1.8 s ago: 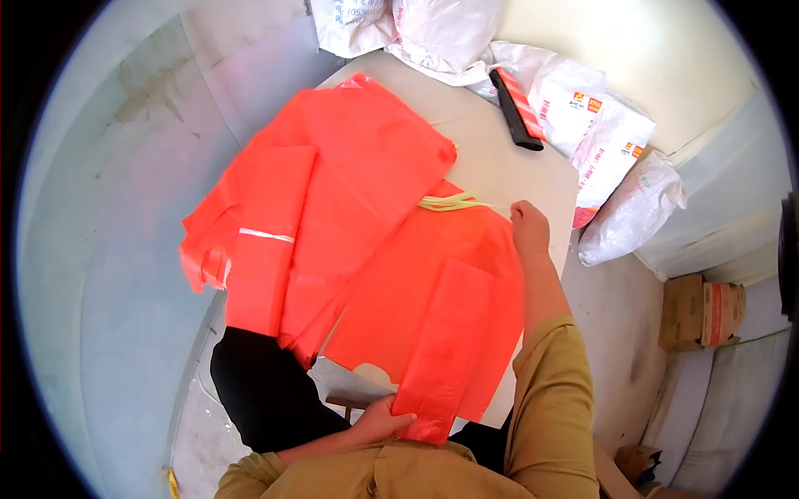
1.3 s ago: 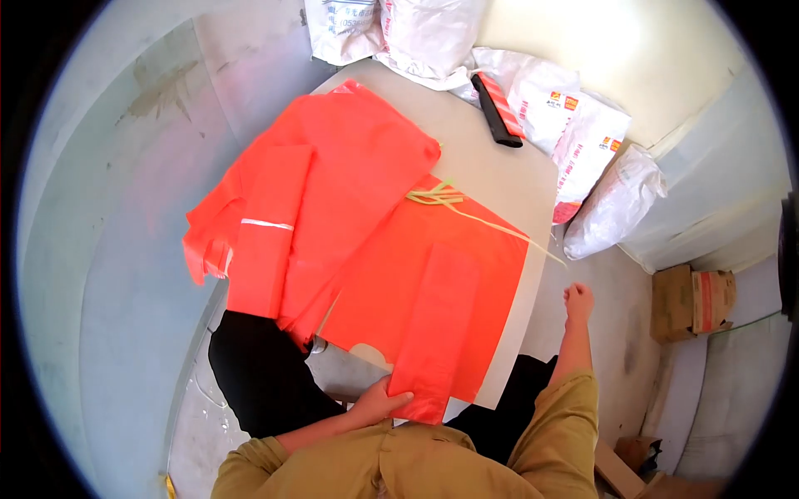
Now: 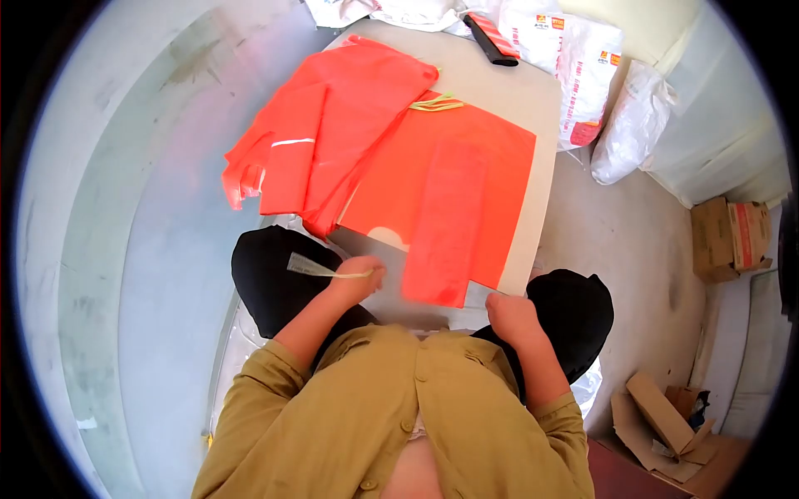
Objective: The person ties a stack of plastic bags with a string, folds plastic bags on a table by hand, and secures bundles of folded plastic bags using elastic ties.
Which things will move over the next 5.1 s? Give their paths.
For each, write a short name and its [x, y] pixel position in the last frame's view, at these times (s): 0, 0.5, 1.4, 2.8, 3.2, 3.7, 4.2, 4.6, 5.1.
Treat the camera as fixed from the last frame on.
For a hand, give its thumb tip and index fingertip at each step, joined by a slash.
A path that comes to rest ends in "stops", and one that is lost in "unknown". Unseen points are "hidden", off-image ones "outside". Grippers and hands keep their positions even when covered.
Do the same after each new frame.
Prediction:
folded stack of red plastic bags: [447, 225] [447, 225] [447, 225] [448, 224] [449, 225] [456, 221] [456, 222] [433, 236] [373, 208]
yellow-green tying string: [350, 274] [486, 265] [510, 195] [483, 177] [484, 177] [481, 191] [465, 201] [427, 228] [363, 221]
left hand: [383, 270]/[382, 277] [392, 249]/[394, 255] [423, 163]/[425, 170] [483, 187]/[470, 191] [487, 182]/[478, 185] [458, 182]/[447, 183] [432, 196]/[433, 202] [403, 216]/[409, 221] [312, 224]/[326, 203]
right hand: [494, 306]/[496, 308] [518, 265]/[516, 267] [558, 186]/[556, 190] [493, 193]/[492, 188] [497, 185]/[497, 190] [507, 187]/[507, 201] [502, 198]/[497, 216] [448, 217]/[439, 241] [314, 278]/[315, 266]

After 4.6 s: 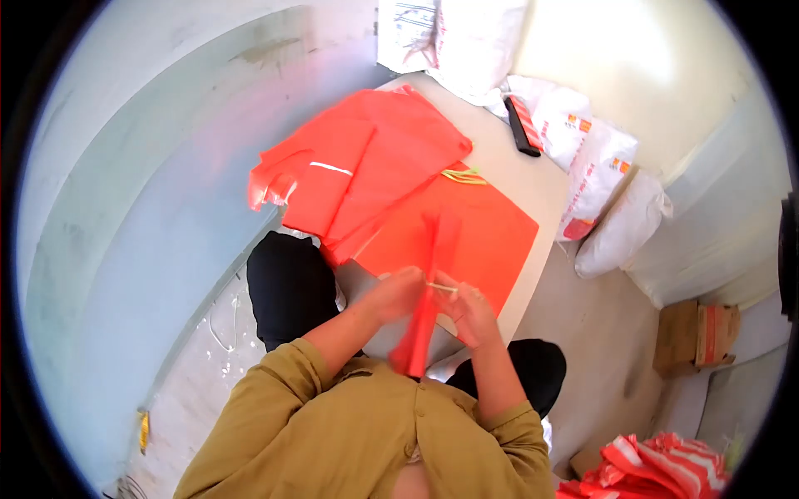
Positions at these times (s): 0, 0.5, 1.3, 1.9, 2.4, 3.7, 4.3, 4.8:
folded stack of red plastic bags: [427, 293] [378, 259] [271, 268] [274, 267] [293, 217] [489, 255] [492, 246] [488, 252]
yellow-green tying string: [441, 287] [410, 269] [260, 251] [266, 252] [296, 201] [488, 258] [499, 244] [496, 244]
left hand: [421, 270]/[424, 276] [360, 257]/[373, 242] [239, 255]/[249, 243] [239, 254]/[251, 241] [258, 198]/[269, 184] [454, 233]/[453, 211] [459, 260]/[452, 260] [470, 276]/[458, 248]
right hand: [462, 282]/[451, 300] [359, 306]/[359, 295] [414, 376]/[411, 364] [410, 379]/[409, 368] [430, 381]/[418, 368] [551, 276]/[556, 273] [583, 214]/[589, 206] [519, 260]/[516, 250]

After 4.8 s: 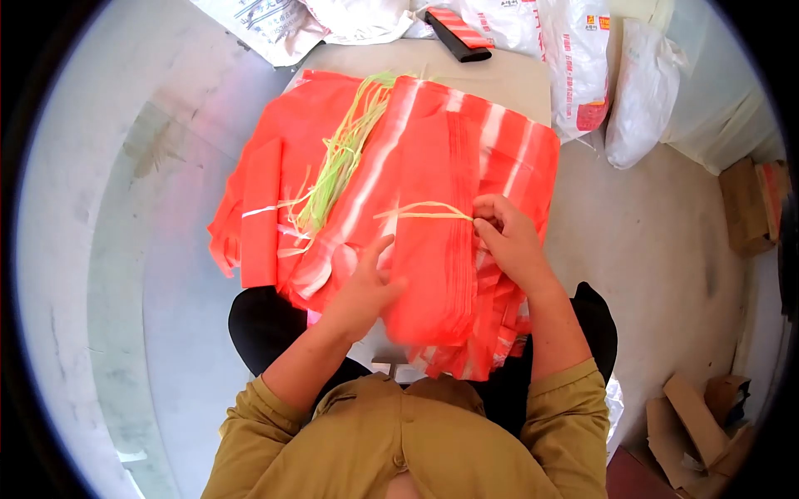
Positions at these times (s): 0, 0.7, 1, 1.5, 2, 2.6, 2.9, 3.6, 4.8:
yellow-green tying string: [439, 215] [455, 222] [461, 223] [462, 221] [461, 217] [465, 213] [475, 211] [459, 207] [458, 222]
left hand: [407, 280]/[392, 242] [437, 232]/[441, 209] [435, 220]/[439, 206] [440, 206]/[434, 202] [444, 212]/[437, 214] [467, 216]/[468, 194] [458, 225]/[461, 209] [456, 221]/[451, 223] [447, 215]/[443, 212]
right hand: [478, 222]/[475, 207] [478, 228]/[474, 211] [486, 234]/[485, 228] [485, 231]/[495, 237] [482, 203]/[468, 224] [462, 223]/[456, 219] [471, 220]/[462, 220] [472, 225]/[467, 212] [473, 232]/[471, 227]

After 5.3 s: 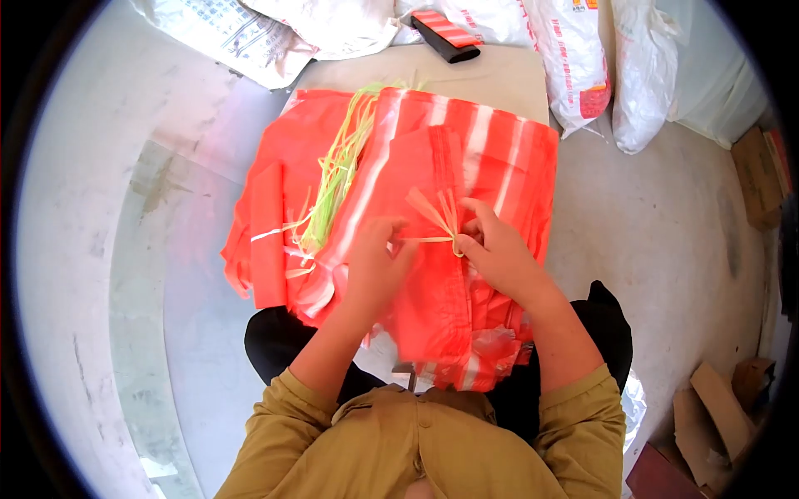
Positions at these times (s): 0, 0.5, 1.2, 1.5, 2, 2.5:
folded stack of red plastic bags: [429, 245] [389, 252] [445, 257] [451, 262] [462, 268] [457, 270]
yellow-green tying string: [443, 238] [379, 251] [443, 267] [447, 265] [461, 271] [455, 269]
left hand: [411, 246]/[400, 222] [395, 257]/[386, 229] [429, 273]/[418, 233] [443, 277]/[430, 230] [435, 309]/[424, 262] [428, 327]/[422, 285]
right hand: [463, 238]/[465, 207] [418, 279]/[401, 229] [461, 223]/[476, 176] [460, 223]/[474, 191] [495, 198]/[501, 172] [483, 195]/[504, 161]

